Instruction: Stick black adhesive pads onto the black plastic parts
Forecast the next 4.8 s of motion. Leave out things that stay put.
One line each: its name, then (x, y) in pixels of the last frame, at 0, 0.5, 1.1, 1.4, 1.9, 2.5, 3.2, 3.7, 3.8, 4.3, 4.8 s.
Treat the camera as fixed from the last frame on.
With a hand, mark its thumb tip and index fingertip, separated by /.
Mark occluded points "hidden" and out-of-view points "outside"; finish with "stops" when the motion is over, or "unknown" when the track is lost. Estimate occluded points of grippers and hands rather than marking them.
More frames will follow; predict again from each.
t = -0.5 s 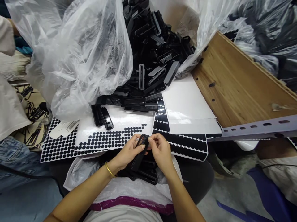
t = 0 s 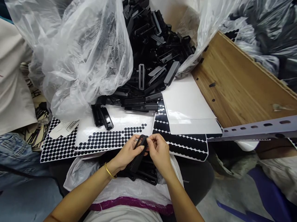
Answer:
black ribbed plastic part: (106, 118) (106, 118) (106, 118) (106, 118) (114, 122) (134, 141) (142, 145) (142, 141) (142, 137) stops
left hand: (148, 145)/(145, 141) (147, 145)/(145, 141) (146, 144)/(144, 141) (136, 139)/(135, 133) (115, 120)/(115, 123) (135, 131)/(134, 134) (143, 134)/(143, 137) (144, 137)/(146, 134) (143, 139)/(145, 132) (142, 139)/(143, 129) (141, 140)/(141, 128)
right hand: (148, 138)/(148, 142) (148, 137)/(148, 141) (150, 138)/(150, 139) (153, 134)/(151, 135) (144, 127)/(143, 130) (139, 138)/(139, 142) (173, 144)/(172, 144) (154, 146)/(155, 151) (151, 144)/(152, 149) (145, 141)/(147, 145) (143, 140)/(146, 144)

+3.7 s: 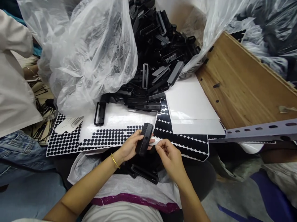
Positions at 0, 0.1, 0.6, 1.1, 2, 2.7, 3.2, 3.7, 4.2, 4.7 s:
black ribbed plastic part: (100, 113) (100, 113) (100, 113) (100, 113) (100, 113) (100, 110) (137, 132) (139, 135) (146, 138) (147, 139)
left hand: (146, 135)/(148, 132) (146, 138)/(148, 130) (144, 138)/(146, 128) (144, 138)/(144, 126) (146, 146)/(145, 126) (107, 116)/(103, 112) (137, 131)/(139, 132) (140, 134)/(141, 136) (145, 136)/(146, 138) (146, 136)/(147, 138)
right hand: (156, 144)/(157, 150) (153, 142)/(155, 148) (147, 139)/(149, 143) (146, 138)/(148, 142) (146, 139)/(147, 143) (145, 130)/(144, 129) (144, 134)/(144, 137) (144, 135)/(144, 138) (172, 142)/(171, 142) (172, 144)/(170, 148)

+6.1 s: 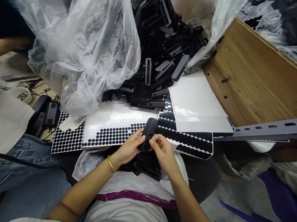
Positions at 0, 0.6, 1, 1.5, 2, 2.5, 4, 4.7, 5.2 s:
black ribbed plastic part: (148, 134) (147, 134) (146, 149) hidden hidden hidden hidden hidden hidden
black ribbed plastic part: (145, 105) (145, 105) (145, 105) (146, 102) (131, 117) (141, 137) (144, 137) (151, 136) (151, 137)
left hand: (147, 135)/(150, 128) (150, 144)/(151, 128) (144, 156)/(152, 141) (143, 104)/(147, 97) (135, 114)/(136, 111) (143, 131)/(145, 126) (147, 131)/(150, 129) (152, 136)/(153, 128) (151, 138)/(152, 126)
right hand: (149, 139)/(150, 143) (149, 139)/(150, 143) (164, 139)/(167, 137) (151, 135)/(150, 138) (142, 132)/(141, 134) (145, 134)/(145, 137) (164, 140)/(163, 139) (166, 145)/(166, 150) (153, 140)/(156, 145)

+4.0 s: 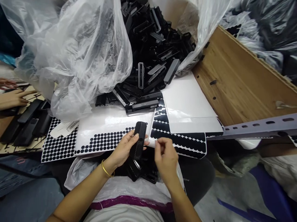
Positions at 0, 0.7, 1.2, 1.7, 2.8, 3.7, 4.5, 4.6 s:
black ribbed plastic part: (138, 140) (145, 138) (145, 140) (144, 139) (144, 144) hidden hidden hidden
black ribbed plastic part: (144, 105) (144, 105) (144, 105) (144, 105) (144, 105) (138, 108) (129, 115) (132, 119)
round black adhesive pad: hidden hidden hidden hidden hidden (145, 123) (145, 137) (145, 136)
left hand: (141, 134)/(145, 132) (146, 138)/(148, 130) (145, 141)/(147, 129) (145, 140)/(145, 127) (141, 156)/(146, 134) (137, 113)/(134, 108) (125, 115)/(126, 121) (129, 118)/(129, 123)
right hand: (158, 142)/(157, 141) (160, 147)/(160, 152) (148, 143)/(150, 147) (146, 142)/(148, 146) (154, 141)/(156, 139) (149, 124)/(148, 124) (146, 135)/(147, 139) (147, 135)/(147, 139)

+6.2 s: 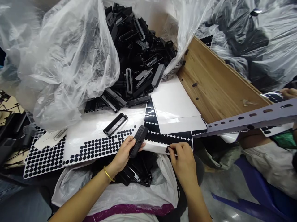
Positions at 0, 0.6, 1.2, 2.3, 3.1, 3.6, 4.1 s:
black slotted plastic part: (116, 125) (116, 125) (116, 125) (116, 125) (128, 140) (128, 140) (137, 142)
left hand: (137, 138)/(138, 142) (136, 142)/(139, 137) (135, 142)/(138, 136) (129, 153)/(132, 145) (128, 137)/(131, 134) (130, 138)/(131, 135) (138, 140)/(140, 139)
right hand: (171, 147)/(170, 148) (142, 143)/(144, 147) (138, 142)/(140, 146) (145, 135)/(144, 136) (132, 137)/(133, 140) (133, 138)/(133, 142) (172, 146)/(171, 146)

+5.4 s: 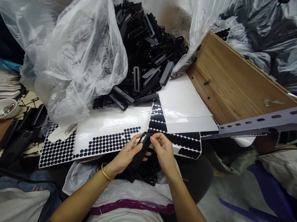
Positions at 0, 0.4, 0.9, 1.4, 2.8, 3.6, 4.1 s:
black slotted plastic part: (142, 150) (138, 154) (137, 154) hidden hidden hidden hidden
black slotted plastic part: (118, 102) (118, 102) (118, 102) (116, 101) (138, 146) (138, 154) (137, 154)
left hand: (144, 143)/(145, 134) (146, 144)/(145, 133) (144, 146)/(146, 136) (117, 103)/(121, 103) (141, 136)/(144, 137) (143, 141)/(145, 139) (142, 142)/(143, 139)
right hand: (151, 136)/(152, 140) (146, 137)/(146, 141) (147, 139)/(148, 140) (140, 136)/(138, 137) (163, 143)/(162, 143) (151, 140)/(152, 144) (146, 139)/(148, 143)

